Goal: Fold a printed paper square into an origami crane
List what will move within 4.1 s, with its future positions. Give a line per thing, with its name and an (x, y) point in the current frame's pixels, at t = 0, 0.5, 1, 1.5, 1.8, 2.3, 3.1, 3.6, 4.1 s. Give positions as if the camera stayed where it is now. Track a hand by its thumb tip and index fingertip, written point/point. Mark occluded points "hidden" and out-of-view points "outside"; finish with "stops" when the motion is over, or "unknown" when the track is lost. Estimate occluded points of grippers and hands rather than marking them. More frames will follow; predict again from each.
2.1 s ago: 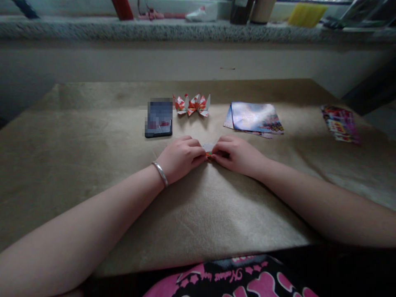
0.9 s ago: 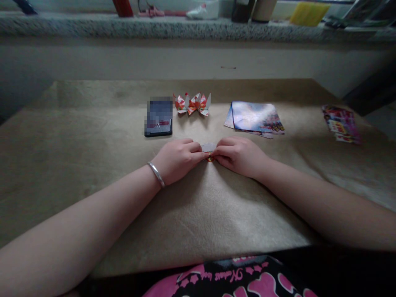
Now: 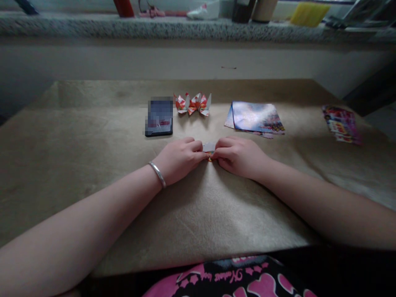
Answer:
left hand: (202, 158)/(207, 157) (203, 161)/(209, 159) (199, 160)/(207, 159) (193, 156)/(202, 160) (194, 156)/(202, 161) (196, 160)/(204, 159) (196, 160)/(202, 160) (207, 163)/(211, 157) (202, 158)/(210, 155)
right hand: (219, 158)/(213, 160) (221, 159)/(215, 161) (223, 158)/(215, 160) (228, 159)/(218, 162) (229, 158)/(220, 161) (231, 157)/(224, 160) (230, 159)/(221, 162) (224, 154)/(215, 154) (230, 151)/(218, 156)

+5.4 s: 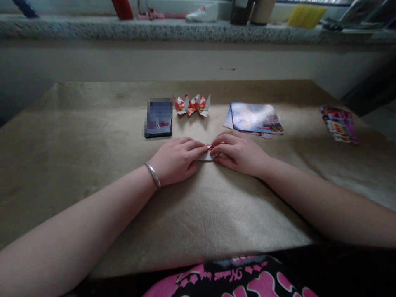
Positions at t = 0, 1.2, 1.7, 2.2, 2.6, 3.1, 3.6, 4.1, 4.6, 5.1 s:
left hand: (196, 161)/(209, 150) (203, 157)/(196, 160) (203, 158)/(197, 159) (202, 158)/(196, 160) (203, 161)/(201, 159) (197, 160)/(209, 157) (199, 160)/(208, 155) (202, 160)/(206, 157) (202, 159)/(206, 157) (197, 161)/(202, 161)

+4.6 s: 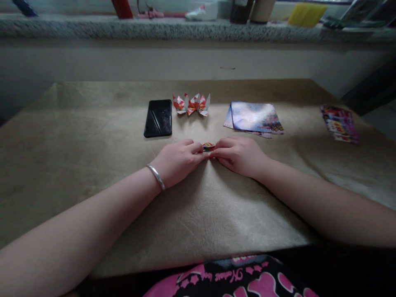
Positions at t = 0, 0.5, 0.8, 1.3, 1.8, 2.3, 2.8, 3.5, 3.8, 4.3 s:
left hand: (202, 159)/(207, 156) (198, 161)/(202, 161) (197, 158)/(201, 159) (166, 134)/(167, 117) (198, 156)/(205, 151) (201, 165)/(211, 156) (195, 164)/(204, 160) (192, 161)/(200, 164) (199, 160)/(201, 162) (200, 157)/(202, 155)
right hand: (217, 156)/(210, 158) (222, 157)/(216, 158) (224, 158)/(216, 160) (226, 161)/(219, 163) (223, 157)/(216, 159) (221, 156)/(213, 158) (225, 157)/(218, 159) (229, 158)/(222, 160) (227, 157)/(222, 160) (217, 154)/(220, 146)

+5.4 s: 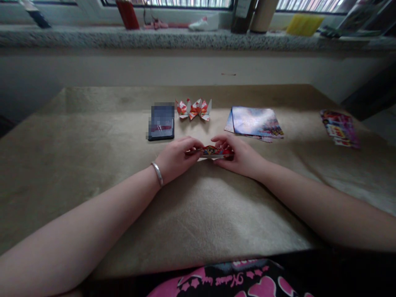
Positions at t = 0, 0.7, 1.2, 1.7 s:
left hand: (201, 153)/(202, 151) (204, 154)/(204, 158) (207, 167)/(212, 166) (203, 162)/(208, 162)
right hand: (216, 161)/(212, 144) (219, 155)/(218, 157) (218, 164)/(214, 165) (216, 164)/(213, 164)

